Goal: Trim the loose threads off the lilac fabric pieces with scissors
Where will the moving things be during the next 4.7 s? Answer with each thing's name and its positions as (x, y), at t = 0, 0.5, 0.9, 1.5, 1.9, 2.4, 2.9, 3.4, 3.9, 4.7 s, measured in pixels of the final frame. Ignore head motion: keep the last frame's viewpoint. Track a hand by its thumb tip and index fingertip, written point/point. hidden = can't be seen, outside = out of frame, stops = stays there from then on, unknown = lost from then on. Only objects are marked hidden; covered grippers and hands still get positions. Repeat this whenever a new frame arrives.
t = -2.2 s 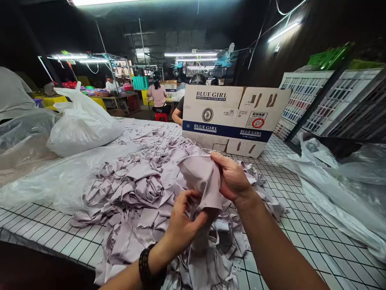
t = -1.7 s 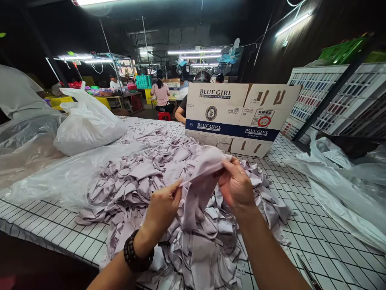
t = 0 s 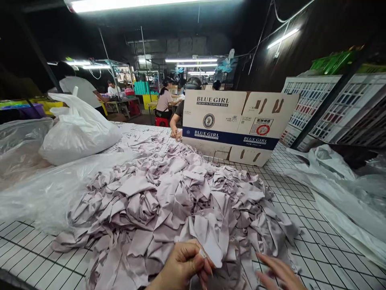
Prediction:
lilac fabric piece: (205, 242) (200, 235) (203, 281) outside outside outside outside outside stops
left hand: (202, 258)/(209, 278) (206, 252)/(215, 262) (214, 246)/(219, 263) (209, 246)/(205, 269) (209, 247)/(204, 268) (211, 249)/(211, 268) (211, 250)/(208, 269) (209, 250)/(207, 268) (209, 249)/(206, 267) (207, 247)/(207, 271)

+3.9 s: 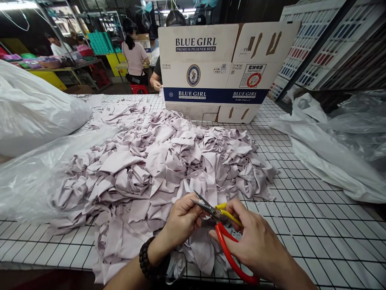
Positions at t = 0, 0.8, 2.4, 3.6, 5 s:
red and yellow scissors: (222, 222) (221, 222) hidden (271, 197) (244, 153)
lilac fabric piece: (200, 246) (201, 245) (199, 209) (220, 210) (221, 200)
left hand: (206, 204)/(204, 217) (204, 203)/(205, 220) (193, 188)/(196, 188) (197, 208)/(200, 201) (192, 197)/(193, 211)

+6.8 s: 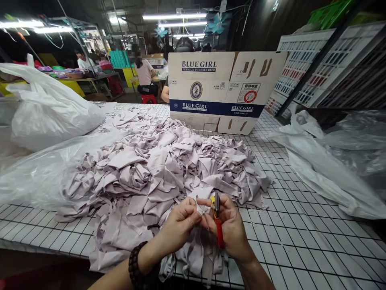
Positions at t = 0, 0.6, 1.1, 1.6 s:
red and yellow scissors: (217, 217) (215, 211) (228, 222) (222, 223)
left hand: (204, 213)/(205, 229) (200, 200)/(206, 212) (200, 200)/(204, 216) (199, 203)/(201, 220)
right hand: (198, 220)/(211, 208) (195, 212)/(208, 206) (217, 224)/(236, 222) (214, 223)/(226, 220)

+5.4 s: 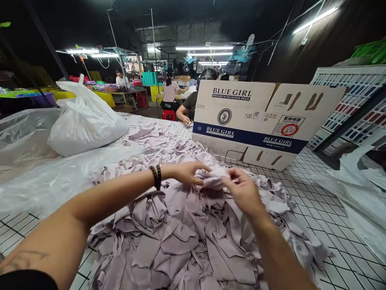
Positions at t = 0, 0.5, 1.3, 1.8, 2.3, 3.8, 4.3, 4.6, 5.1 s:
lilac fabric piece: (214, 179) outside (234, 279) outside outside (243, 280) (235, 274) (235, 274) (237, 276)
left hand: (206, 181)/(209, 173) (266, 267)/(246, 235) outside outside outside outside outside outside outside
right hand: (221, 177)/(224, 181) outside (275, 288)/outside outside outside outside outside outside outside

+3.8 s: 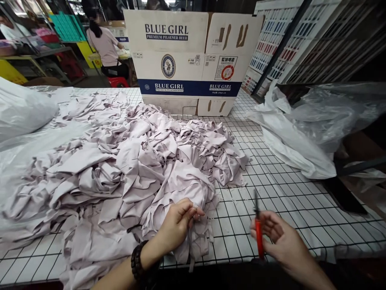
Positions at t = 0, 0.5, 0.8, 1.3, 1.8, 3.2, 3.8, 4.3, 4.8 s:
red and yellow scissors: (258, 226) (214, 222) (213, 221) (213, 222) (212, 223) (154, 210) (171, 204) (183, 204) (201, 217)
lilac fabric piece: (188, 192) (183, 191) (183, 191) (184, 191) (184, 191) (182, 191) (171, 193) (174, 200) (179, 207)
left hand: (198, 206)/(202, 218) (194, 208)/(195, 222) (195, 209)/(197, 221) (197, 209)/(198, 222) (196, 209)/(198, 223) (157, 216)/(148, 210) (165, 208)/(169, 218) (168, 206)/(173, 218) (174, 203)/(178, 216)
right hand: (250, 233)/(256, 224) (207, 231)/(218, 219) (206, 228)/(216, 217) (207, 226)/(222, 223) (206, 223)/(224, 222) (163, 211)/(167, 202) (165, 208)/(175, 194) (169, 207)/(180, 197) (196, 220)/(207, 212)

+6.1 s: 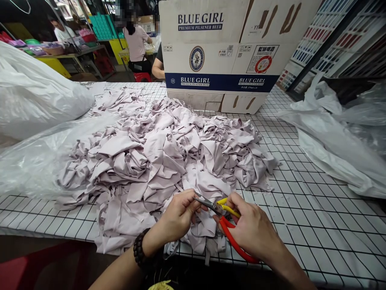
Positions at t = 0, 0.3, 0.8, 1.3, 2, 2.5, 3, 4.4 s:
red and yellow scissors: (223, 216) (223, 215) (239, 213) (265, 232) hidden hidden (233, 182) (194, 250)
lilac fabric piece: (202, 205) (202, 204) (204, 203) (211, 204) (209, 204) (114, 24) hidden hidden
left hand: (201, 200)/(205, 212) (201, 199)/(204, 212) (202, 197)/(203, 210) (208, 206)/(203, 208) (214, 194)/(207, 203) outside/(91, 18) (172, 146)/(167, 150) unknown
right hand: (218, 215)/(233, 214) (218, 215)/(234, 214) (222, 211)/(237, 214) (250, 223)/(257, 233) unknown

